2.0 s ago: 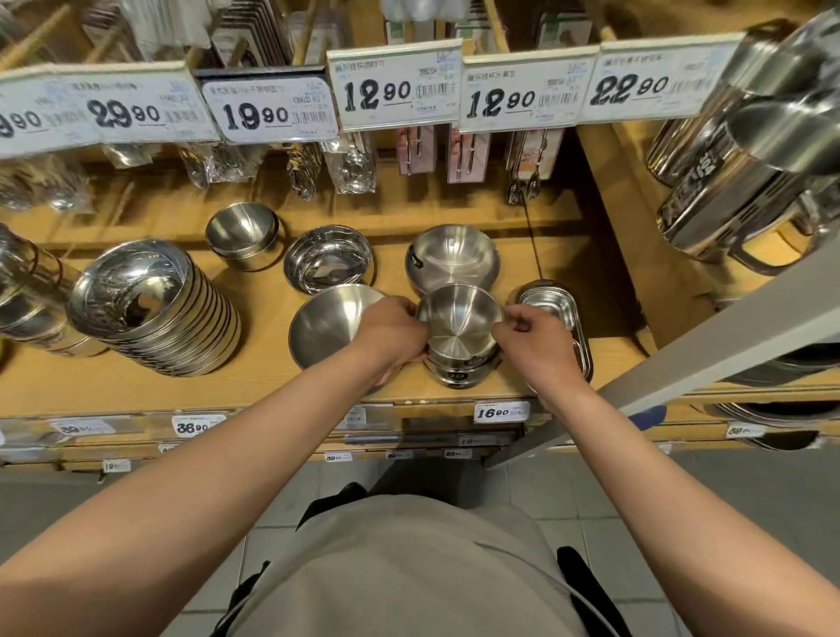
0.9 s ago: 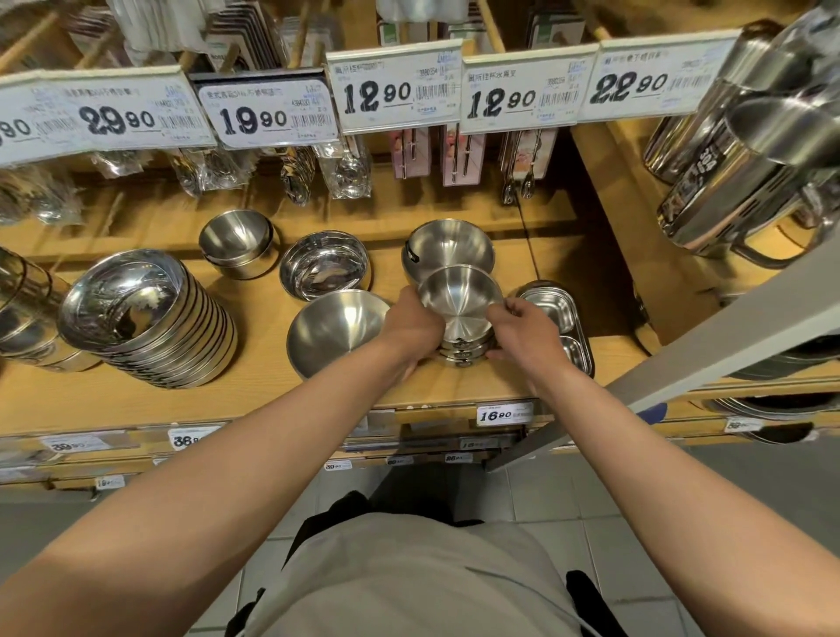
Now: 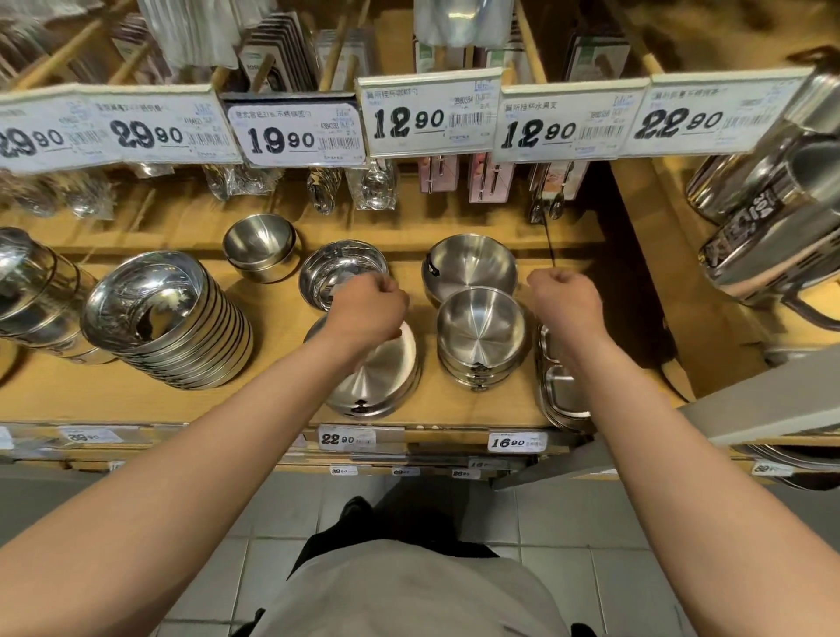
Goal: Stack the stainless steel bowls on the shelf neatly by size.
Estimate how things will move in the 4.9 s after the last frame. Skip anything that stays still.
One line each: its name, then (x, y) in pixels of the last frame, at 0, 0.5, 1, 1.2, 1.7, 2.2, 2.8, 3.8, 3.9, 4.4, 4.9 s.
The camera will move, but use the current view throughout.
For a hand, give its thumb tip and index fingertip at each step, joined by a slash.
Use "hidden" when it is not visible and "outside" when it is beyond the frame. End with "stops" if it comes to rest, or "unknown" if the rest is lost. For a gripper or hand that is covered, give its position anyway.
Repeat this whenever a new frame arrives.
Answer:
large brushed steel bowl: (470, 265) (465, 266) (481, 241) (479, 236) (460, 226) (402, 226) (364, 262) (375, 333) (373, 335) (364, 339) (382, 335)
large polished steel bowl: (341, 269) (341, 269) (341, 276) (341, 275) (315, 263) (286, 252) (233, 288) (233, 355) (242, 357) (241, 362) (122, 411)
left hand: (399, 295)/(402, 298) (290, 308)/(293, 302) (320, 300)/(314, 304) (321, 292)/(317, 304) (284, 279)/(294, 282) (253, 277)/(260, 282) (197, 331)/(208, 330) (200, 399)/(209, 393) (206, 402)/(215, 398) (209, 414)/(218, 409) (85, 473)/(104, 459)
right hand: (533, 275)/(532, 280) (490, 294)/(499, 300) (525, 258)/(522, 256) (526, 251)/(521, 253) (504, 234)/(505, 235) (443, 236)/(448, 237) (406, 273)/(408, 280) (385, 288)/(365, 281) (378, 291)/(356, 286) (363, 282)/(354, 269) (209, 350)/(212, 343)

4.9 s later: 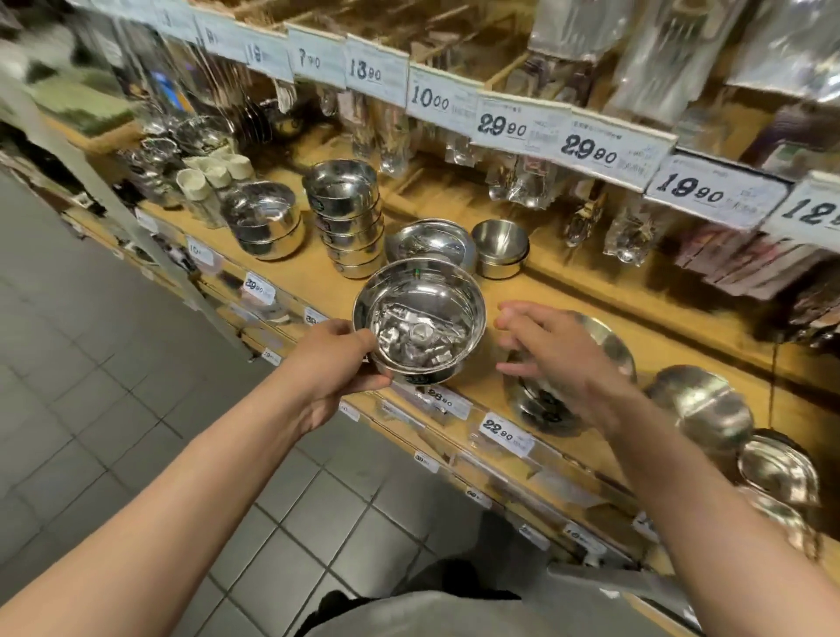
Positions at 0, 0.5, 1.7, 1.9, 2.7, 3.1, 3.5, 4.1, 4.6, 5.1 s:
large polished steel bowl: (420, 319) (213, 322) (239, 175) (245, 185) (244, 189) (245, 190) (239, 185) (245, 180) stops
short stack of large polished steel bowls: (264, 221) (264, 221) (264, 221) (264, 221) (264, 221) (264, 221) (245, 230) (252, 227) (256, 231) (266, 226)
left hand: (378, 347)/(383, 344) (165, 337)/(164, 342) (215, 172)/(222, 170) (225, 177)/(230, 172) (221, 190)/(220, 177) (226, 194)/(227, 184) (227, 176)/(235, 186) (231, 173)/(239, 181) (228, 167)/(240, 173) (218, 169)/(225, 179)
right hand: (501, 308)/(490, 303) (243, 340)/(248, 322) (253, 183)/(256, 180) (261, 198)/(267, 205) (264, 204)/(263, 206) (259, 202)/(264, 190) (261, 184)/(250, 183) (272, 182)/(254, 181) (275, 185)/(263, 187) (271, 190)/(269, 197)

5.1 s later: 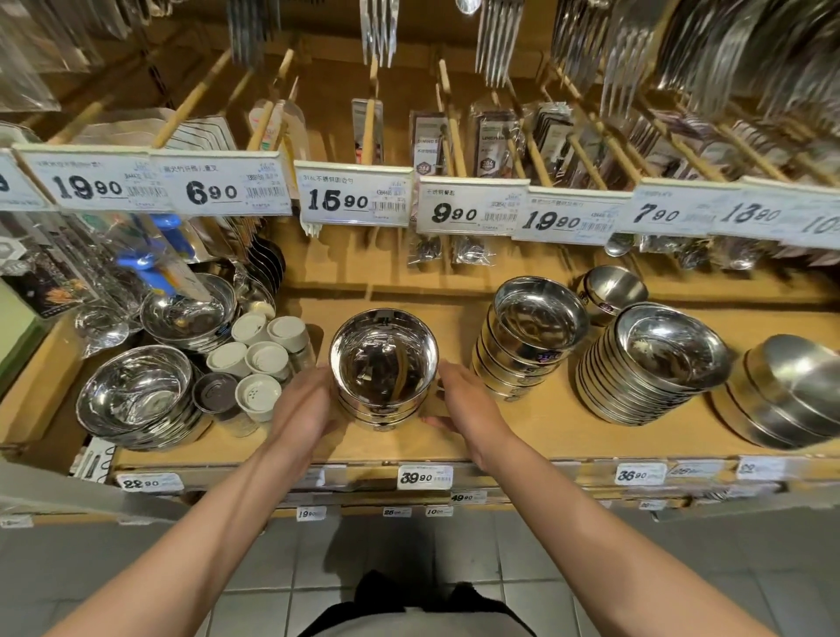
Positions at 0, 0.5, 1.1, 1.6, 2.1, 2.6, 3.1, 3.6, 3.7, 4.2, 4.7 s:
small brushed steel bowl: (614, 288) (614, 288) (614, 288) (614, 288) (618, 288) (651, 298) (799, 299) (819, 363) (816, 366) outside outside
medium polished steel bowl with 316L sticker: hidden hidden hidden hidden (644, 306) (678, 318) (839, 328) outside outside outside outside
left hand: (329, 361)/(346, 369) (446, 402)/(455, 412) (717, 414)/(719, 421) (689, 311)/(704, 314) (667, 317)/(687, 315) (690, 324)/(700, 318) outside/(781, 311) (809, 365)/(814, 373) (807, 368)/(809, 377) outside outside
right hand: (440, 357)/(426, 364) (669, 432)/(642, 435) outside (771, 323)/(774, 340) (640, 299)/(635, 300) (671, 305)/(666, 302) (809, 314)/(797, 316) outside outside outside outside

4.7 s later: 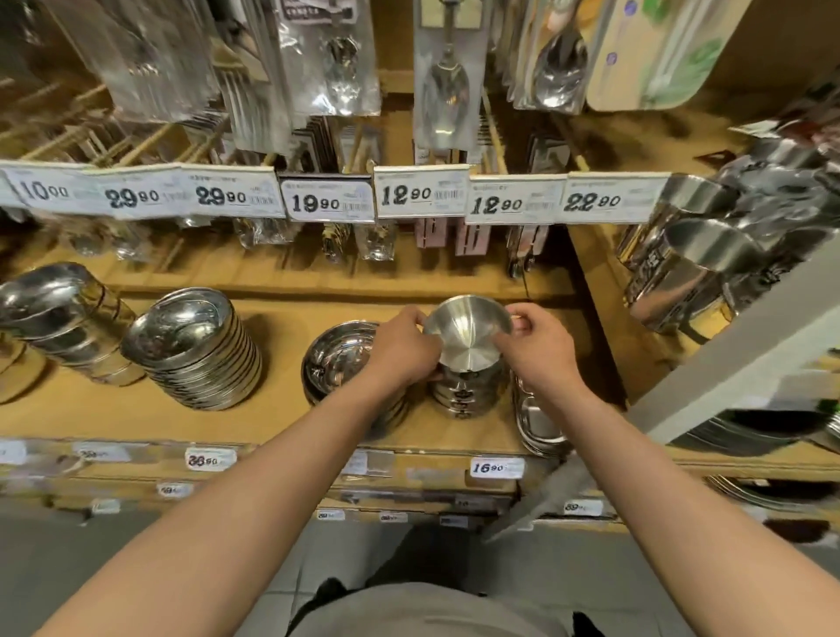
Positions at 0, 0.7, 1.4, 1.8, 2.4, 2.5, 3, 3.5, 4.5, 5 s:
medium polished steel bowl with 316L sticker: (345, 359) (345, 359) (345, 359) (345, 359) (345, 359) (345, 359) (345, 359) (345, 359) (349, 363) (206, 355)
left hand: (429, 339)/(435, 331) (426, 350)/(429, 351) (429, 349)/(431, 355) (423, 354)/(430, 358) (426, 356)/(431, 363) (428, 354)/(431, 364) (419, 354)/(432, 360) (365, 343)/(376, 348) (163, 383)/(182, 374) (132, 331)/(152, 345)
right hand: (490, 331)/(494, 314) (495, 347)/(486, 346) (503, 336)/(490, 335) (504, 336)/(494, 356) (504, 337)/(494, 351) (504, 337)/(494, 350) (504, 336)/(490, 359) (491, 323)/(487, 308) (387, 351)/(392, 357) (259, 342)/(225, 343)

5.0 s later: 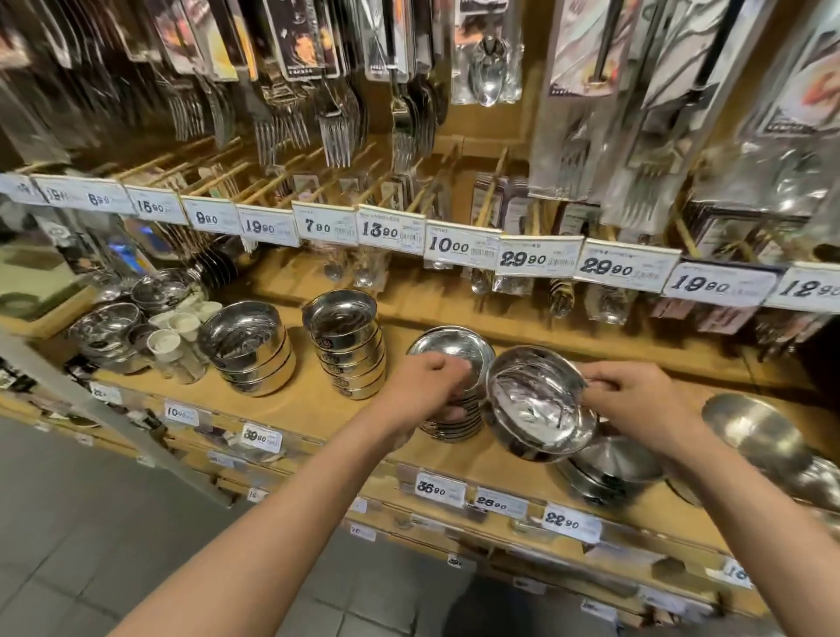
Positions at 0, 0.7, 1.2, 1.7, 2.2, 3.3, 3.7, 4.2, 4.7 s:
medium polished steel bowl with 316L sticker: (539, 402) (443, 400) (449, 448) (326, 427) (302, 433) (299, 295) (331, 293) (337, 299) (338, 299)
left hand: (465, 366)/(471, 381) (402, 404)/(403, 396) (403, 434)/(417, 450) (300, 425)/(307, 431) (280, 443)/(292, 444) (272, 288)/(286, 298) (304, 284)/(314, 300) (307, 289)/(312, 306) (314, 292)/(316, 296)
right hand: (585, 398)/(559, 394) (477, 384)/(477, 375) (475, 440)/(478, 419) (361, 417)/(359, 415) (342, 428)/(348, 429) (338, 292)/(333, 293) (364, 290)/(351, 299) (365, 306)/(357, 308) (362, 308)/(361, 314)

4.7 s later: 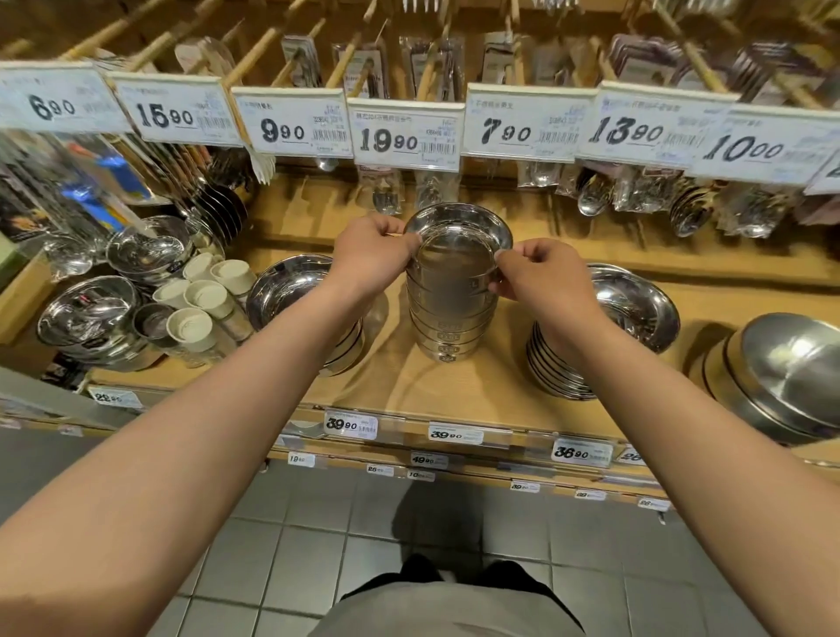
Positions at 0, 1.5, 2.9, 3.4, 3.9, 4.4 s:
medium polished steel bowl with 316L sticker: (458, 246) (456, 246) (466, 195) (463, 219) (452, 239) (452, 241)
stack of polished steel bowls with 316L stickers: (451, 305) (451, 305) (459, 258) (457, 277) (449, 296) (451, 297)
small brushed steel bowl: (448, 349) (448, 349) (448, 349) (448, 349) (448, 349) (441, 369)
left hand: (415, 239)/(418, 244) (394, 246)/(405, 266) (411, 191)/(441, 221) (412, 215)/(439, 246) (405, 235)/(431, 269) (426, 364)/(422, 358)
right hand: (501, 257)/(498, 264) (515, 257)/(483, 268) (519, 202)/(479, 218) (507, 227)/(467, 239) (499, 246)/(469, 266) (461, 373)/(457, 356)

